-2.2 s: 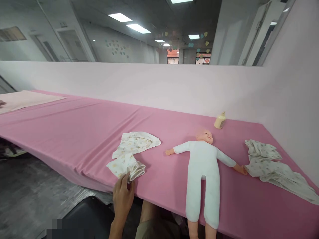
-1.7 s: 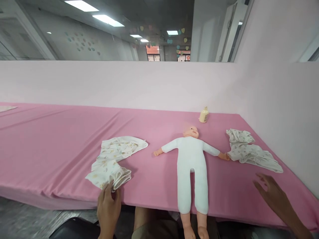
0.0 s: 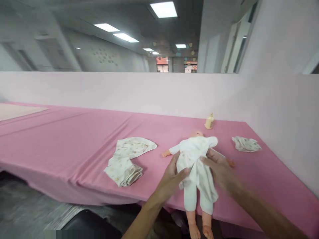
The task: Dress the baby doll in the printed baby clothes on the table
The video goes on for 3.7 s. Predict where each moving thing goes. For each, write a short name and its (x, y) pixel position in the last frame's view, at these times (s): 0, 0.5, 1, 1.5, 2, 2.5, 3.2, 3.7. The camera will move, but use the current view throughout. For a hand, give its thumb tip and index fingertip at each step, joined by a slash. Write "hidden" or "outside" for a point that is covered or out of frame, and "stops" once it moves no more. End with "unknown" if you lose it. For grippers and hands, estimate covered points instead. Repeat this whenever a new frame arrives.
printed long-sleeved baby shirt: (197, 163) (191, 164) (180, 171) (151, 186) (163, 210) (160, 214) (170, 183) (182, 202)
left hand: (188, 167)/(185, 151) (148, 173)/(149, 166) (178, 182)/(174, 159) (146, 157)/(142, 168) (169, 173)/(167, 176) (169, 170)/(169, 174) (153, 164)/(150, 166) (138, 182)/(135, 183)
right hand: (202, 157)/(198, 153) (212, 140)/(211, 140) (186, 140)/(182, 137) (189, 149)/(188, 155) (170, 174)/(170, 177) (178, 180)/(174, 170) (193, 166)/(198, 165) (205, 165)/(213, 168)

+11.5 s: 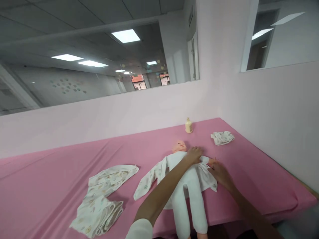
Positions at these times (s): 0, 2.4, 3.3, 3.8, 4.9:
printed long-sleeved baby shirt: (202, 174) hidden (197, 164) (195, 167) (183, 173)
baby doll with white cloth body: (184, 177) (178, 181) (182, 182) stops
left hand: (200, 161)/(202, 153) (206, 155)/(201, 158) (192, 164)/(192, 163) (167, 182)/(168, 181) (175, 205)/(173, 195)

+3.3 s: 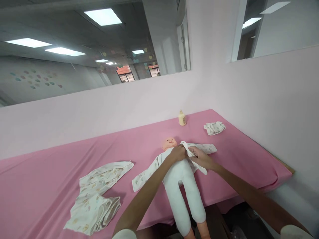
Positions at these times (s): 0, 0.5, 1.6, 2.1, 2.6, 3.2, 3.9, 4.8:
printed long-sleeved baby shirt: (192, 154) (190, 157) (178, 164) (177, 164) (178, 168) (178, 169) (177, 171) (175, 172)
left hand: (186, 155)/(186, 154) (163, 174)/(164, 173) (172, 194)/(170, 185) (178, 182)/(181, 182) (170, 158)/(170, 159) (169, 153)/(171, 152) (172, 156)/(173, 154) (172, 154)/(172, 156)
right hand: (192, 158)/(189, 150) (198, 174)/(195, 171) (196, 184)/(193, 187) (184, 168)/(186, 171) (180, 151)/(177, 152) (175, 149)/(171, 151) (173, 152)/(171, 153) (174, 157)/(172, 152)

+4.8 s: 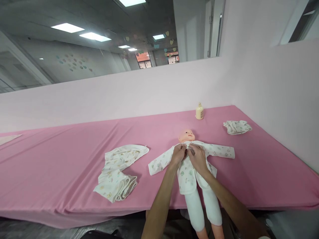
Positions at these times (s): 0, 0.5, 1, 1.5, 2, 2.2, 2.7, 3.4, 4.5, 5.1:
printed long-sleeved baby shirt: (189, 165) (192, 159) (194, 161) (194, 160) (193, 156) stops
left hand: (187, 146)/(187, 149) (190, 152)/(190, 149) (186, 157)/(189, 156) (188, 153)/(189, 151) (188, 157)/(192, 157) (188, 158)/(193, 157) (188, 155)/(190, 161) (189, 155)/(191, 159) (183, 170)/(187, 166) (189, 167)/(191, 165)
right hand: (190, 150)/(188, 145) (194, 154)/(192, 156) (197, 153)/(195, 156) (196, 151)/(193, 152) (195, 152)/(192, 151) (195, 153)/(191, 152) (193, 157)/(188, 153) (195, 161)/(192, 152) (200, 173)/(199, 170) (205, 172)/(201, 173)

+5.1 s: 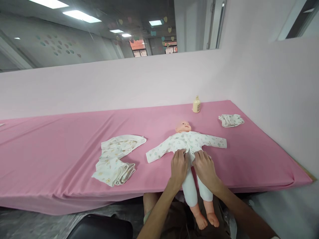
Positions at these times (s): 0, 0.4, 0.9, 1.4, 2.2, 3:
left hand: (184, 154)/(186, 153) (186, 154)/(188, 153) (189, 155)/(190, 155) (188, 156)/(189, 158) (188, 157)/(191, 159) (189, 157)/(191, 153)

